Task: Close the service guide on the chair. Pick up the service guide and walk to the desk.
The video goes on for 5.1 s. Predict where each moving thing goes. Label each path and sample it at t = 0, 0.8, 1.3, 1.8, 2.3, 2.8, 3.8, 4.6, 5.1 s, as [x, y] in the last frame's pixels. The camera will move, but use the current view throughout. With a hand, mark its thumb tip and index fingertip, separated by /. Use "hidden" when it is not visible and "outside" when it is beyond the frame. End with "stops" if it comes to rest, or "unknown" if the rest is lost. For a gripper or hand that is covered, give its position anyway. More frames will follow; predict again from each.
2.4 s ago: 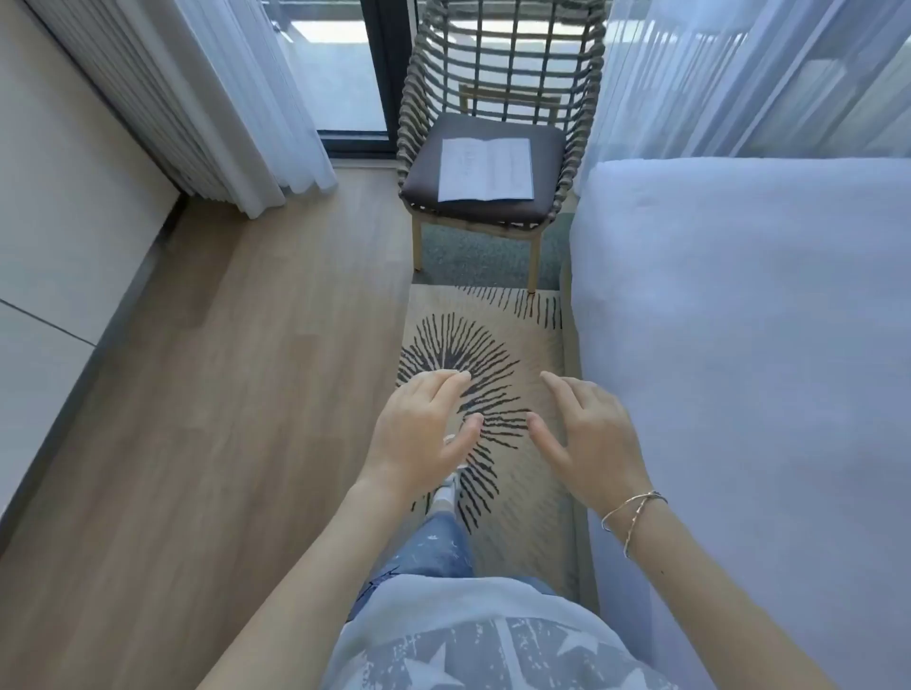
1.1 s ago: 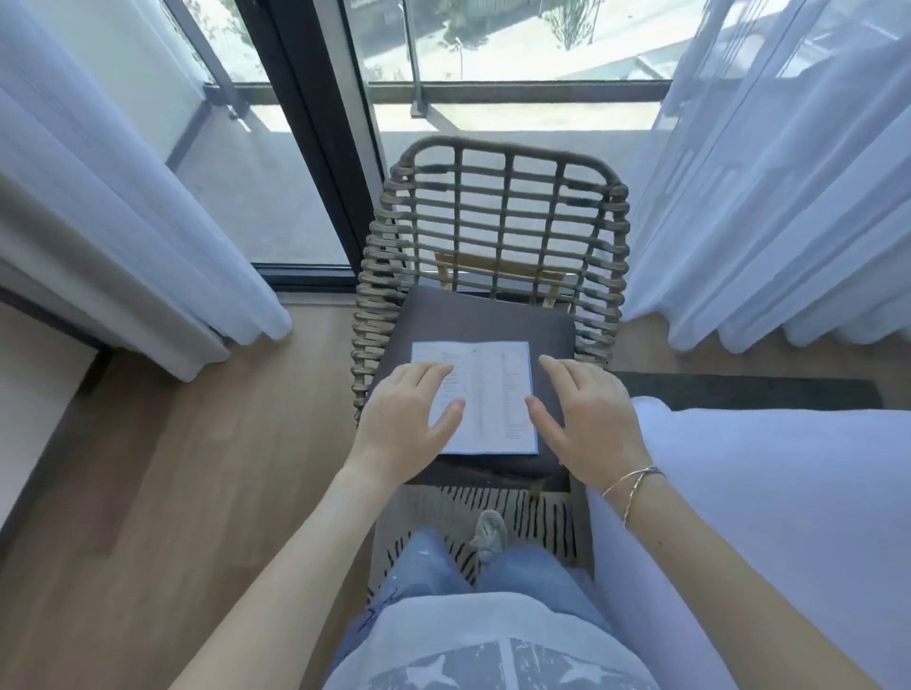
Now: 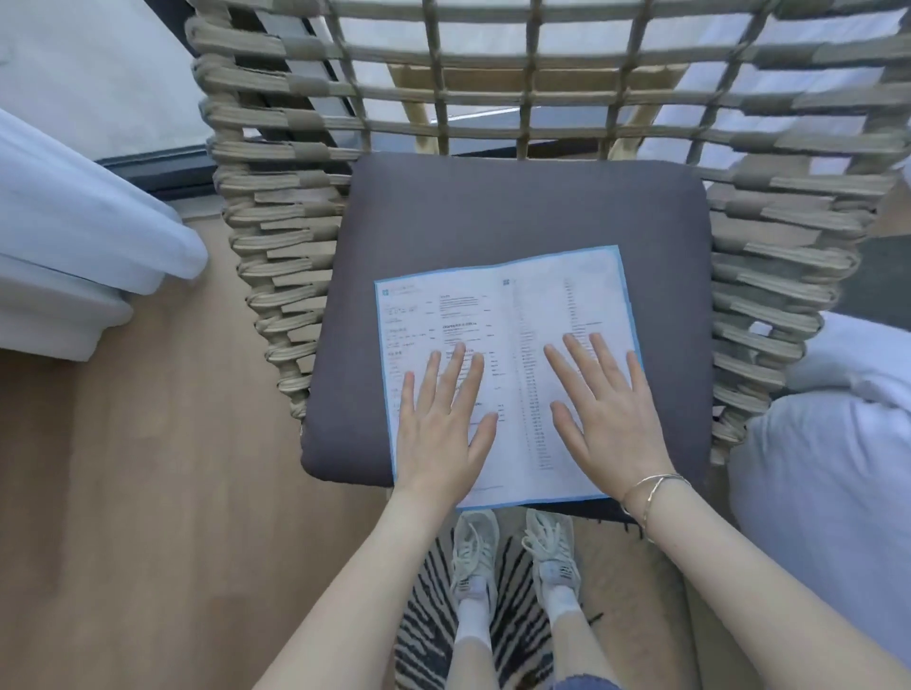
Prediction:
blue-bordered service guide: [510, 374] [519, 371] [519, 372] [519, 372] [521, 371] [547, 371] [585, 369] stops
left hand: [489, 410]/[475, 356] [487, 404]/[482, 358] [485, 403]/[484, 359] [440, 384]/[403, 332] [432, 375]/[417, 331] [507, 377]/[502, 317] [581, 389]/[581, 350] [568, 298]/[562, 260] [540, 307]/[535, 268]
right hand: [557, 399]/[553, 350] [547, 404]/[549, 360] [550, 405]/[551, 361] [595, 407]/[622, 347] [591, 414]/[620, 353] [593, 411]/[619, 352] [624, 385]/[630, 341] [590, 292]/[592, 254] [609, 303]/[625, 261]

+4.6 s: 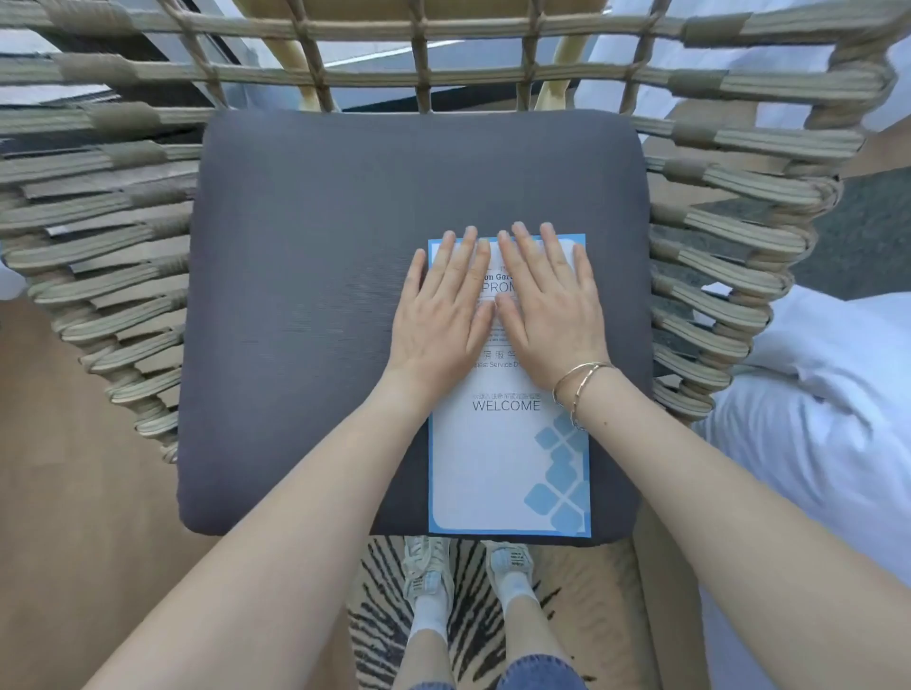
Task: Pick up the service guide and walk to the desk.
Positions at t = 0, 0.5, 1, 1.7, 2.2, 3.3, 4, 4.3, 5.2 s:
blue-bordered service guide: [508, 381] [508, 381] [508, 381] [508, 381] [508, 381] [508, 381] [507, 387] [502, 407] hidden
left hand: [483, 295]/[476, 246] [453, 307]/[445, 256] [456, 304]/[442, 247] [487, 419]/[477, 366] [452, 432]/[438, 376] [465, 479]/[446, 415] [450, 416]/[427, 353] [444, 431]/[440, 369] unknown
right hand: [508, 288]/[510, 238] [534, 297]/[552, 242] [539, 293]/[555, 233] [501, 403]/[506, 349] [534, 418]/[547, 358] [545, 463]/[556, 403] [546, 401]/[581, 344] [547, 420]/[564, 365] unknown

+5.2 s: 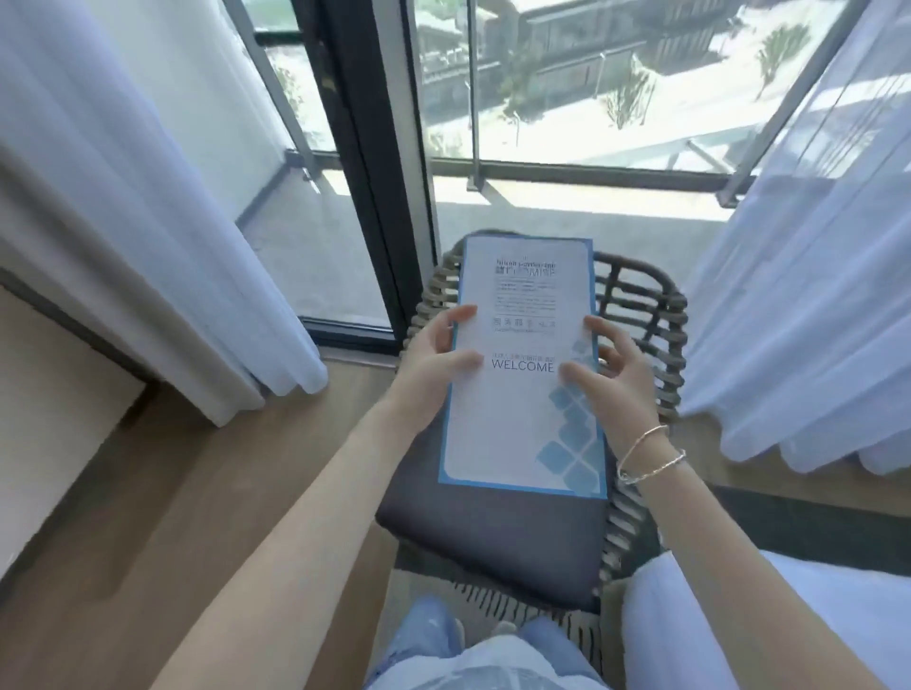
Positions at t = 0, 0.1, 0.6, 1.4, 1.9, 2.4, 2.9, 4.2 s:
blue-bordered service guide: [524, 361] [509, 335] [353, 353] outside outside hidden hidden hidden
left hand: [478, 362]/[479, 315] [459, 337]/[454, 286] [291, 380]/[265, 325] outside unknown
right hand: [564, 368]/[580, 317] [552, 340]/[569, 281] [392, 343]/[393, 276] outside unknown

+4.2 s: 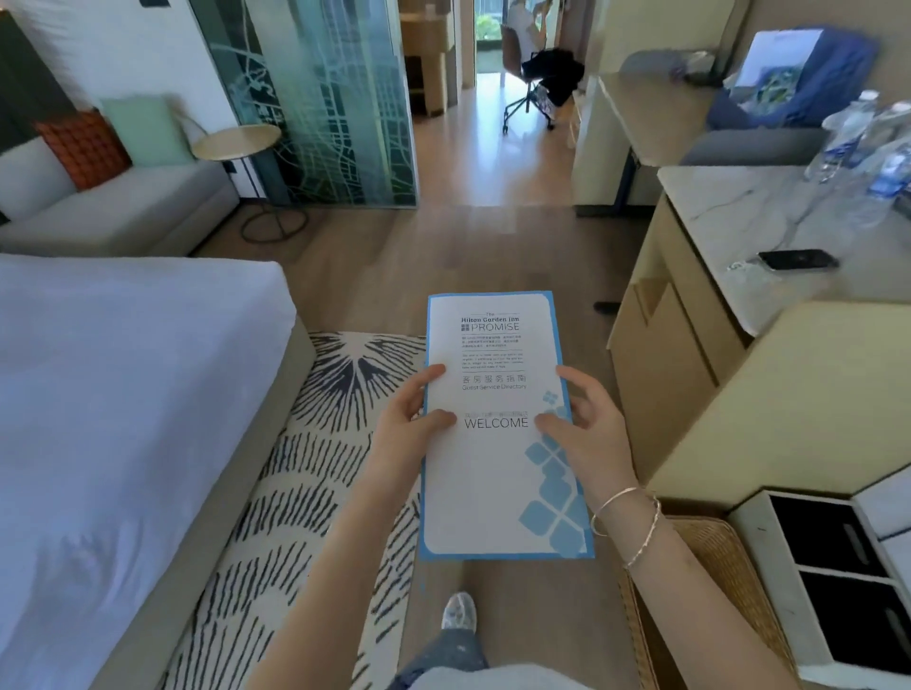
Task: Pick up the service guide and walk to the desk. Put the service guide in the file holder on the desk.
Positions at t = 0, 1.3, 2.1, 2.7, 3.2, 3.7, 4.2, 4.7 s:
blue-bordered service guide: [500, 420] [537, 109] [619, 70] [681, 72] [716, 65] [777, 42] [779, 64] [768, 77]
left hand: [449, 417]/[447, 373] [521, 104]/[525, 93] [608, 66]/[619, 54] [675, 69]/[692, 58] [711, 60]/[730, 49] [753, 48]/[777, 25] [752, 74]/[769, 56] [740, 93]/[756, 73]
right hand: [538, 419]/[554, 373] [552, 114]/[564, 98] [629, 77]/[645, 63] [685, 79]/[701, 67] [719, 73]/[739, 63] [778, 58]/[807, 34] [786, 84]/[806, 52] [778, 96]/[792, 66]

